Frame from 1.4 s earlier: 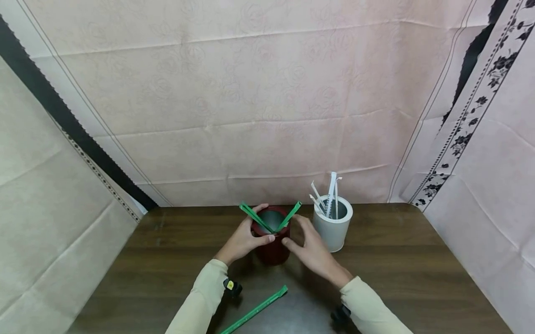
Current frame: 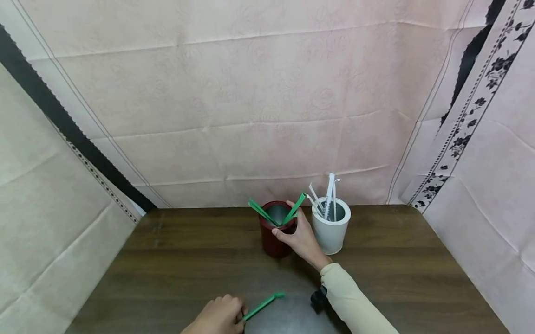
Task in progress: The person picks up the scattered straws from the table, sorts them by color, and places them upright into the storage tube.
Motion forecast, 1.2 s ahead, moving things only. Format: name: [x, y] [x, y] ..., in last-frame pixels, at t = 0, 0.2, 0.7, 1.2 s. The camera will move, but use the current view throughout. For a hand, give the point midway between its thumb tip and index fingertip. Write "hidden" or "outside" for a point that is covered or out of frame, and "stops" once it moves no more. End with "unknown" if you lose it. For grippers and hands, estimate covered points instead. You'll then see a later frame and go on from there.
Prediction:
green wrapped straw: [251, 315] [248, 285] [251, 177] hidden
left hand: [243, 322] [244, 292] [253, 178] unknown

